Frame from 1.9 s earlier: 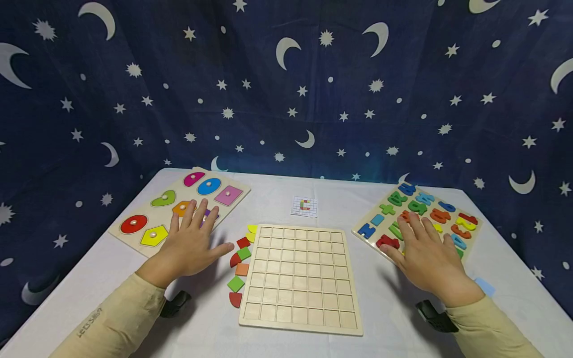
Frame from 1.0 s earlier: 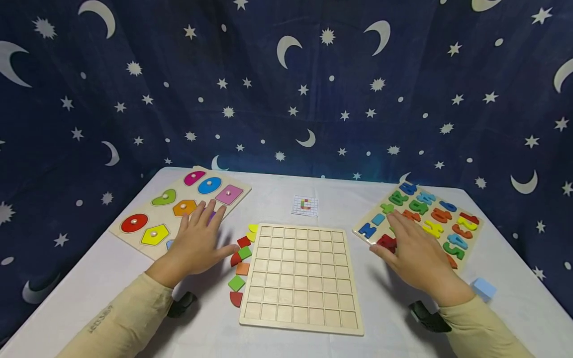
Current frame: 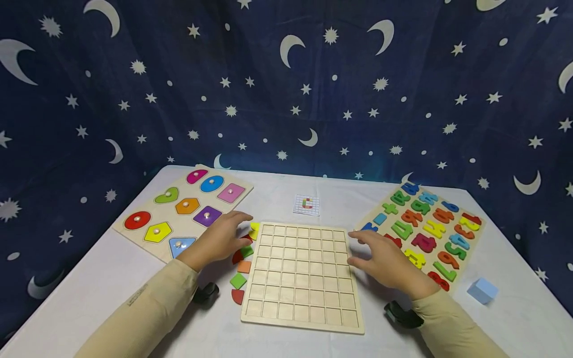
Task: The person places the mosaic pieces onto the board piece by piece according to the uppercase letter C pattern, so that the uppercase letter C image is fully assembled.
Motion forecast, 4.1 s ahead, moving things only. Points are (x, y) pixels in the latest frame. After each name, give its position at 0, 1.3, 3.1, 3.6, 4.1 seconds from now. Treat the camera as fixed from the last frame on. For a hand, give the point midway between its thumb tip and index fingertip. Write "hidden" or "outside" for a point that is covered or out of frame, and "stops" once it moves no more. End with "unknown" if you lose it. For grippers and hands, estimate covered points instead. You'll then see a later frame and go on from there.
yellow quarter-circle mosaic piece: (253, 235) (254, 235) (255, 233) (262, 233) (277, 235)
left hand: (252, 232) (254, 238) (257, 236) (266, 236) (281, 238)
right hand: (352, 248) (347, 264) stops

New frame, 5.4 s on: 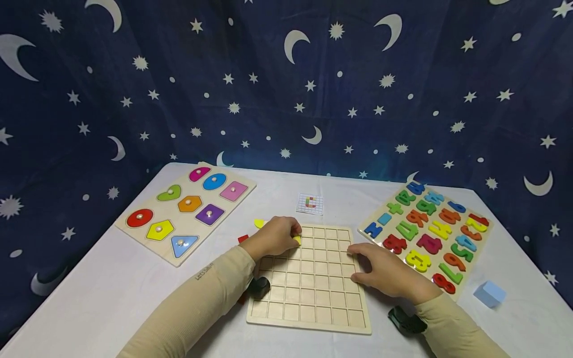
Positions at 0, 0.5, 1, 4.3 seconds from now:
left hand: (301, 242) (300, 243) (290, 237) (254, 245)

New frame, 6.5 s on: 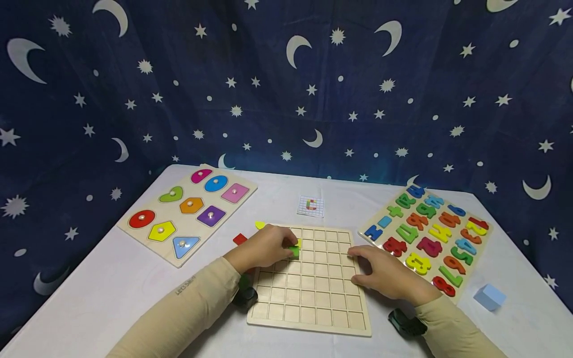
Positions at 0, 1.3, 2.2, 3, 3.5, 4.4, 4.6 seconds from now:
left hand: (297, 252) (299, 252) (301, 248) (272, 239) (253, 248) (243, 280) (244, 282)

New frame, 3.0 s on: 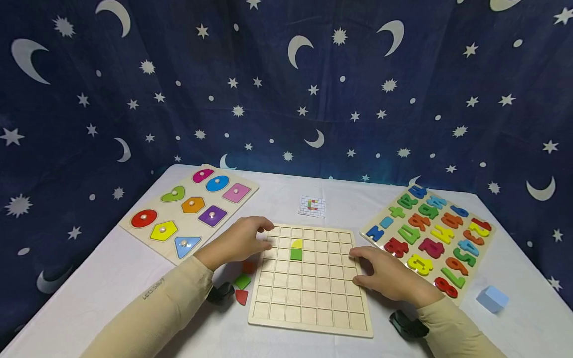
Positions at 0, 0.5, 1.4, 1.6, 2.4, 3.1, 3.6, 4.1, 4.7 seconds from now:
green square mosaic piece: (242, 282) (242, 282) (242, 282) (244, 281) (244, 272) (243, 270) (241, 273) (247, 269) (277, 267)
left hand: (274, 239) (254, 248) (245, 280) (245, 282) (246, 276) (242, 274) (240, 277) (245, 273) (274, 268)

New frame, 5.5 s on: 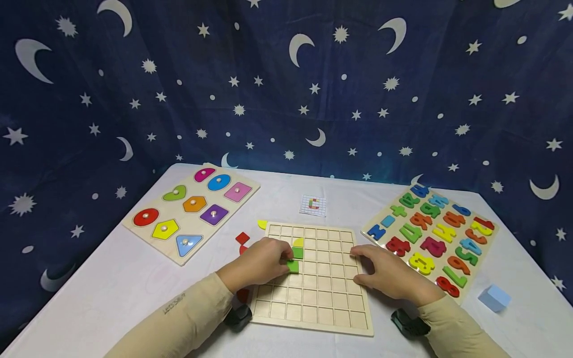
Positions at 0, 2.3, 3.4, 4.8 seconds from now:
left hand: (292, 268) (287, 251) (245, 242) (245, 259)

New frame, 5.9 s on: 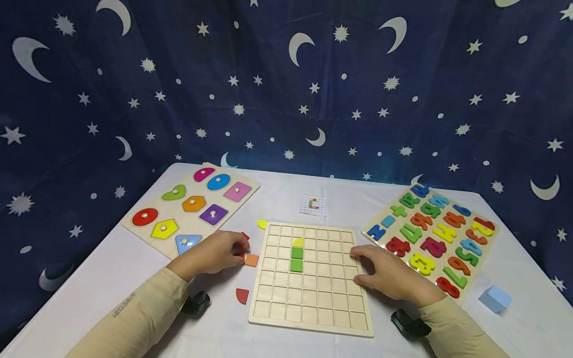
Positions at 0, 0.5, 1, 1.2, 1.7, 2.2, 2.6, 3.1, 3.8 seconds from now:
red quarter-circle mosaic piece: (242, 254) (242, 255) (254, 258) (264, 262) (288, 271) (295, 278) stops
left hand: (247, 260) (245, 261) (258, 262) (269, 266) (293, 276) (300, 281) (302, 283) (300, 279) (296, 274)

